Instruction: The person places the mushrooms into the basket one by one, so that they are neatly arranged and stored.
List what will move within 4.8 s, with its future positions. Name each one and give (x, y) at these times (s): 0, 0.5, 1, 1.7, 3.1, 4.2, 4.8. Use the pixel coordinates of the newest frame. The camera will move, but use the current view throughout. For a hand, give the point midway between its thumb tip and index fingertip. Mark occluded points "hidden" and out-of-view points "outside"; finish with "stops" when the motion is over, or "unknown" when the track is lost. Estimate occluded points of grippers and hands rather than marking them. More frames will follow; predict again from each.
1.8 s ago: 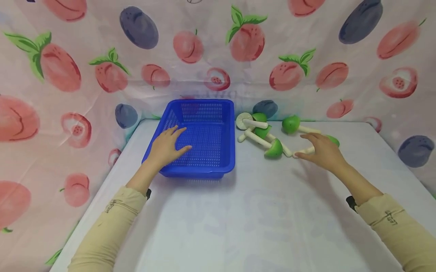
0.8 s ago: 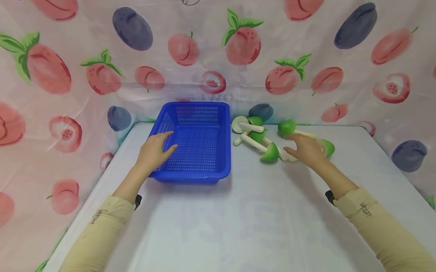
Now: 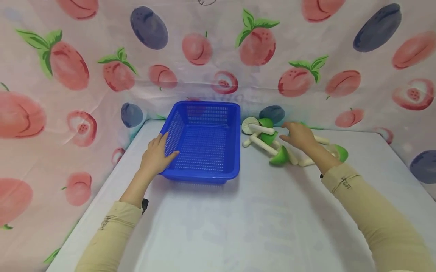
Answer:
green-capped toy mushroom: (258, 128) (258, 128) (256, 128) (255, 128) (260, 115) (238, 110) (220, 104)
right hand: (282, 132) (273, 128) (263, 126) (266, 129) (272, 119) (251, 115) (235, 109)

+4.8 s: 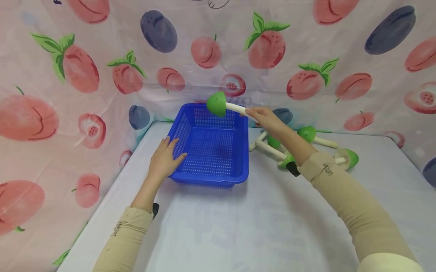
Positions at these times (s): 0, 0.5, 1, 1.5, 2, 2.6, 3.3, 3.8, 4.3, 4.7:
green-capped toy mushroom: (230, 107) (223, 95) (213, 89) (203, 95) (200, 103) (203, 120) (206, 129) (206, 131) (206, 127) (206, 127)
right hand: (244, 112) (233, 110) (221, 101) (210, 105) (209, 110) (213, 124) (218, 127) (216, 129) (216, 128) (213, 122)

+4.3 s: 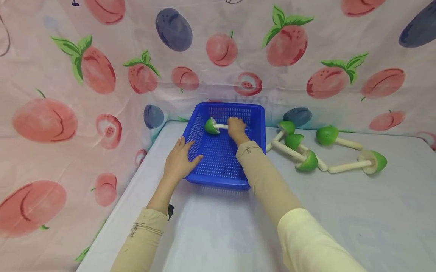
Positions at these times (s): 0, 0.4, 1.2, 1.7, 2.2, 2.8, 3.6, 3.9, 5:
right hand: (230, 127) (227, 122) (210, 86) (214, 87) (242, 86) (285, 100) (315, 144) (319, 149) (312, 152)

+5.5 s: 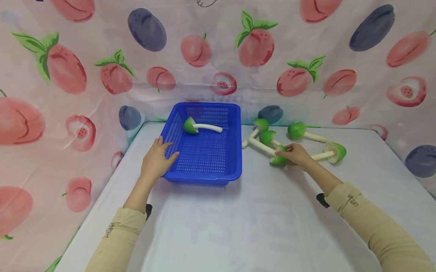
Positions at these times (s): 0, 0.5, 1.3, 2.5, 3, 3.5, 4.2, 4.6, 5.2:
green-capped toy mushroom: (270, 151) (269, 153) (270, 153) (273, 137) (265, 126) (246, 122) (228, 124) (219, 130) (207, 128)
right hand: (281, 150) (279, 151) (278, 152) (280, 137) (271, 126) (251, 121) (234, 122) (225, 127) (212, 125)

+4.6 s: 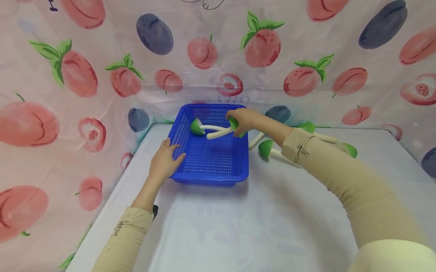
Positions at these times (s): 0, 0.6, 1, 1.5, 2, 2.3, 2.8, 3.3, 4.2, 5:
green-capped toy mushroom: (225, 131) (213, 129) (209, 131) (212, 131) (214, 133) (216, 135) (217, 134) (216, 134) (220, 133) (220, 133)
right hand: (231, 128) (218, 126) (212, 126) (217, 127) (220, 128) (222, 129) (222, 126) (222, 127) (221, 109) (216, 97)

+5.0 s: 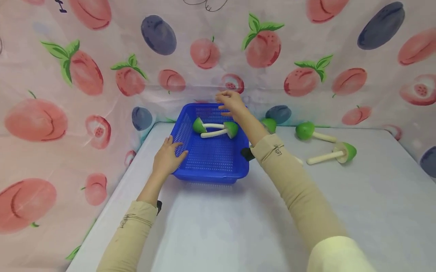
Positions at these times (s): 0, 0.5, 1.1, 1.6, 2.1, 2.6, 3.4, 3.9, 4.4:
right hand: (217, 97) (233, 101) (258, 113) (275, 128) (285, 141) (291, 148) (285, 150) (283, 152) (283, 154)

